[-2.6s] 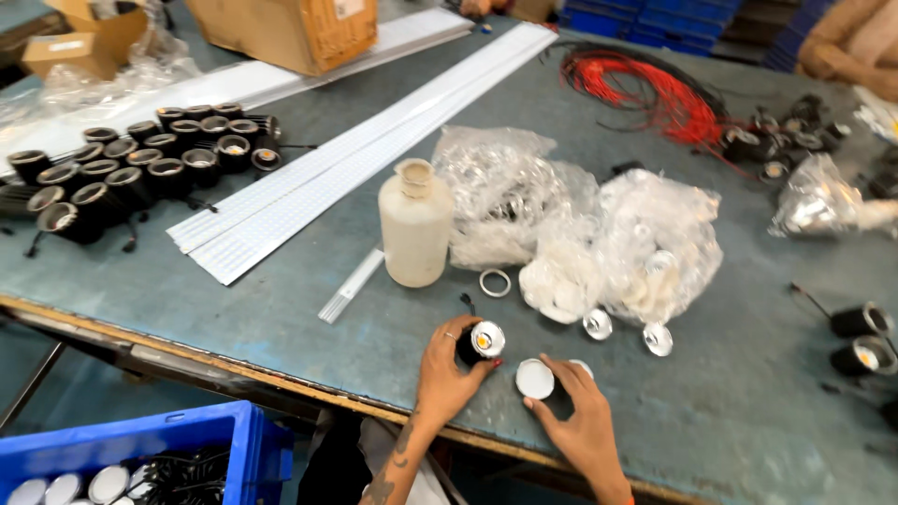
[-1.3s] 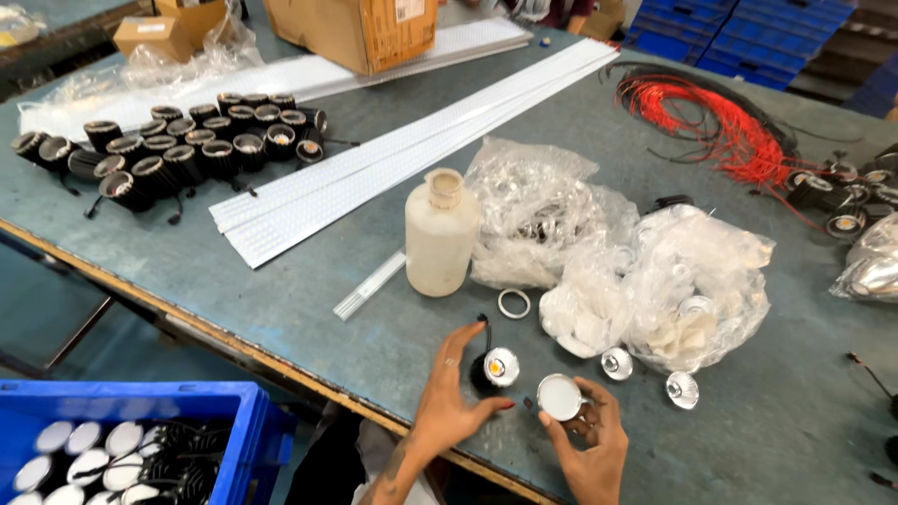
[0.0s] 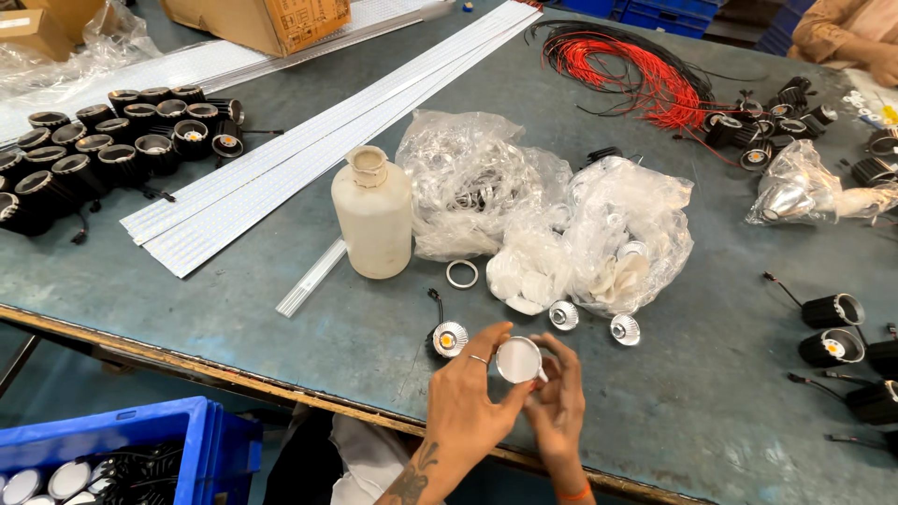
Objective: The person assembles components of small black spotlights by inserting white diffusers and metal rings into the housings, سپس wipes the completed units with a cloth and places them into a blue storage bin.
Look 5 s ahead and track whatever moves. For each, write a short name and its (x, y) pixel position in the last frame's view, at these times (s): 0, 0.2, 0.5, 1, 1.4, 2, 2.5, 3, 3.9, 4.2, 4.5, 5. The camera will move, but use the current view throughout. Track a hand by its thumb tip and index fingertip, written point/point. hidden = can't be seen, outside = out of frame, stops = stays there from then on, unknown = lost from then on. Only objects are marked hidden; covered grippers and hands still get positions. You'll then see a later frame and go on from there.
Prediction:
black spotlight housing: (448, 341) (448, 341) (448, 341) (453, 349) (466, 372) (470, 377) (468, 371) (470, 371) (457, 364) (446, 361) (449, 373) (451, 360)
metal ring with white diffuser: (518, 361) (527, 367) (533, 364) (517, 363) (495, 368) (484, 375) (480, 366) (482, 365) (464, 360) (457, 358) (460, 371) (458, 363)
left hand: (530, 381)/(507, 323) (530, 392)/(515, 329) (514, 397)/(486, 328) (466, 370)/(451, 324) (473, 398)/(470, 346) (472, 405)/(468, 353) (474, 395)/(471, 347) (478, 392)/(474, 346) (460, 376)/(458, 348) (460, 376)/(458, 340) (461, 382)/(465, 350) (461, 367)/(457, 350)
right hand: (523, 394)/(544, 337) (560, 380)/(533, 338) (557, 376)/(535, 338) (530, 373)/(523, 339) (499, 385)/(496, 345) (483, 393)/(483, 353) (478, 383)/(477, 343) (473, 378)/(484, 343) (464, 341)/(472, 348) (433, 377)/(453, 330) (442, 375)/(455, 350) (435, 355)/(461, 352)

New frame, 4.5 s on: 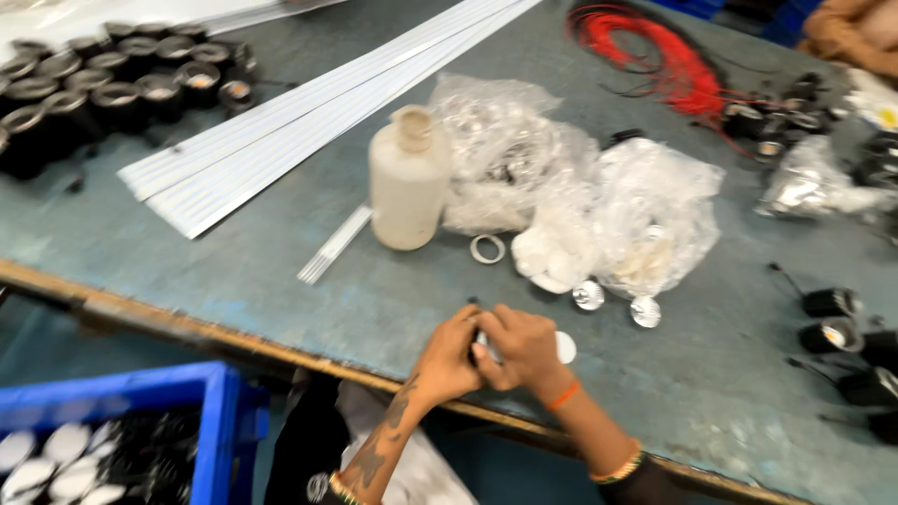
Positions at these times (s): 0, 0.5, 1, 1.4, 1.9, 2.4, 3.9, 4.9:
black spotlight housing: (477, 345) (478, 332) (467, 345) (466, 332) (466, 335) (465, 342) stops
metal ring with white diffuser: (487, 344) (486, 335) (476, 346) (478, 324) (477, 331) (474, 345) (468, 344) (473, 334)
left hand: (486, 354)/(489, 323) (485, 340)/(480, 324) (480, 352)/(480, 334) (484, 341)/(472, 321) (479, 349)/(475, 327) (479, 358)/(480, 332) (478, 360)/(472, 334) (472, 345)/(463, 329)
right hand: (470, 347)/(481, 323) (464, 327)/(488, 325) (465, 344)/(474, 330) (475, 315)/(485, 304) (453, 332)/(477, 313) (457, 345)/(473, 329) (448, 349)/(465, 329) (448, 330)/(471, 319)

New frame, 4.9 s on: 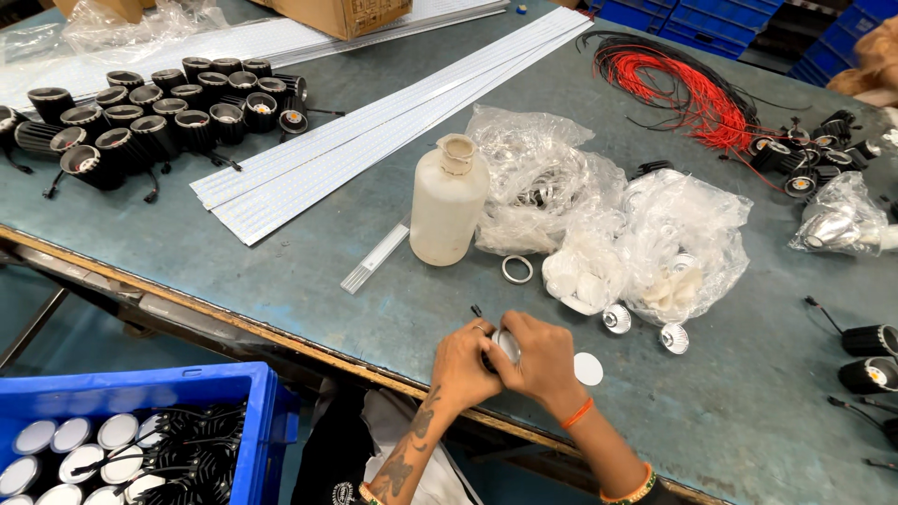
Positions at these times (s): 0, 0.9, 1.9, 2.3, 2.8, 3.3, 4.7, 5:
black spotlight housing: (492, 353) (498, 354) (501, 375) (509, 389) (509, 374) (512, 389) (495, 431) (504, 400)
metal ring with white diffuser: (505, 346) (510, 349) (518, 371) hidden hidden hidden (504, 422) hidden
left hand: (502, 358)/(494, 342) (505, 368)/(495, 345) (511, 405)/(495, 379) (506, 400)/(499, 378) (508, 400)/(498, 380) (519, 412)/(501, 386) (509, 456)/(502, 420) (518, 415)/(505, 390)
right hand: (482, 341)/(504, 332) (515, 330)/(517, 338) (504, 382)/(513, 354) (509, 362)/(514, 367) (501, 379)/(514, 366) (514, 367)/(518, 366) (504, 421)/(515, 397) (508, 385)/(514, 377)

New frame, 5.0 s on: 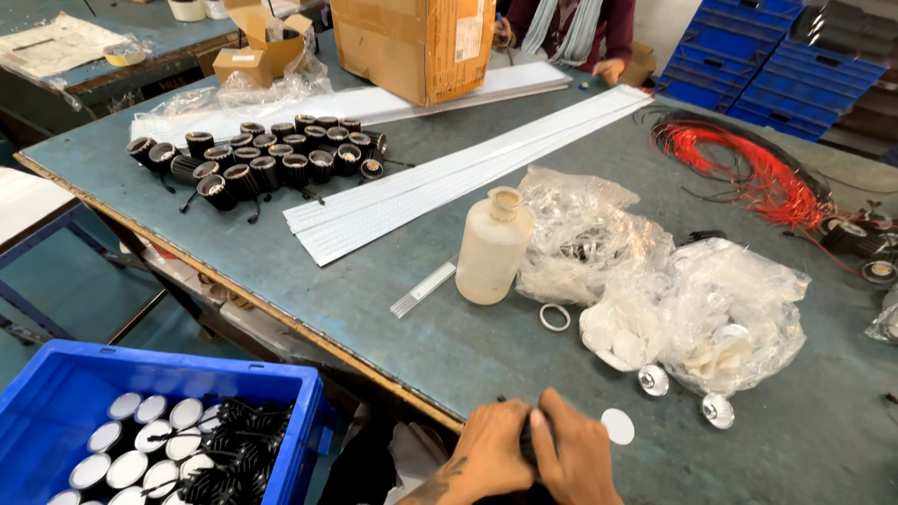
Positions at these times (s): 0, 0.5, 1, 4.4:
black spotlight housing: (529, 438) (530, 444) (526, 470) hidden
left hand: (542, 455)/(532, 429) (538, 454)/(531, 437) (537, 463)/(531, 441) (148, 500)/(142, 470)
right hand: (534, 422)/(542, 416) (533, 440)/(539, 432) (531, 453)/(539, 440) (500, 403)/(513, 415)

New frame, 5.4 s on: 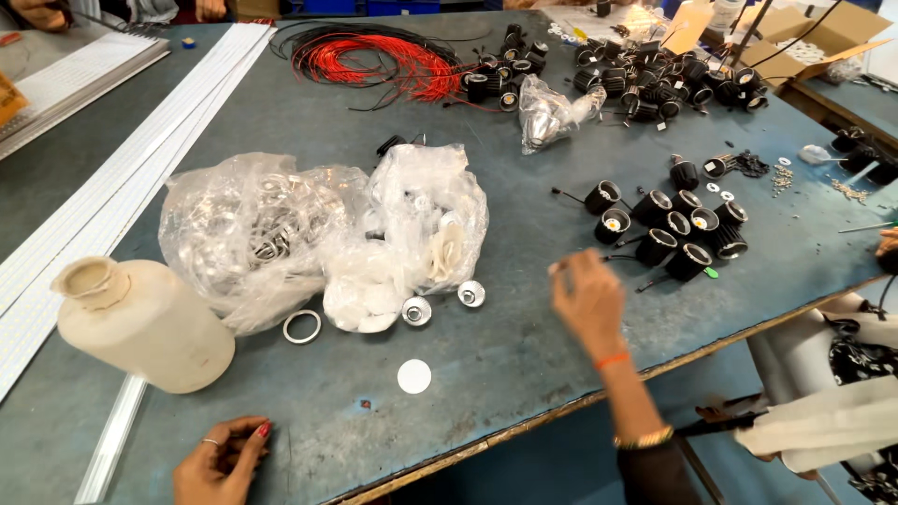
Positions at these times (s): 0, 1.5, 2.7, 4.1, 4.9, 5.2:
black spotlight housing: (612, 224) (612, 224) (362, 406) (366, 401) (378, 402) (367, 401)
white wiping cloth: (449, 250) (441, 250) (365, 408) (371, 414) (393, 415) (370, 412)
left hand: (262, 433)/(259, 423) (256, 430)/(257, 421) (349, 439)/(331, 392) (350, 442)/(331, 396) stops
right hand: (555, 267)/(565, 268) (410, 288)/(429, 258) (380, 437)/(359, 424) (375, 443)/(355, 430) (394, 425)/(382, 415) (389, 446)/(352, 419)

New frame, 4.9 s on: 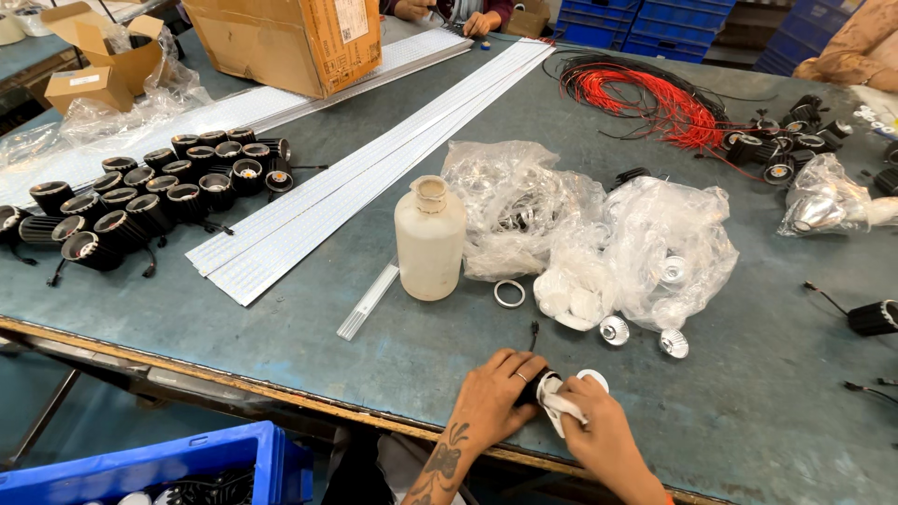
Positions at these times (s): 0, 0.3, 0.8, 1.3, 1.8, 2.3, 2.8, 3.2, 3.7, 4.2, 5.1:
black spotlight housing: (539, 387) (531, 382) (538, 388) (535, 390) (536, 390) (539, 393) (535, 390) (534, 389) (516, 364) (516, 368) (510, 370)
white wiping cloth: (560, 404) (548, 389) (562, 403) (550, 401) (550, 398) (556, 410) (553, 400) (558, 407) (640, 397) (593, 364) (521, 370)
left hand: (531, 409)/(540, 361) (533, 406)/(536, 357) (531, 410)/(539, 360) (529, 411)/(533, 364) (529, 414)/(535, 364) (532, 416)/(539, 366) (535, 413)/(544, 367) (534, 411)/(544, 364) (533, 385)/(524, 339) (528, 386)/(526, 342) (518, 385)/(522, 340)
right hand: (566, 411)/(559, 397) (561, 424)/(542, 384) (565, 411)/(559, 391) (567, 429)/(543, 398) (557, 427)/(545, 397) (569, 436)/(545, 405) (564, 431)/(549, 396) (573, 422)/(562, 400) (674, 398)/(638, 375) (597, 376)/(596, 350) (528, 393)/(514, 364)

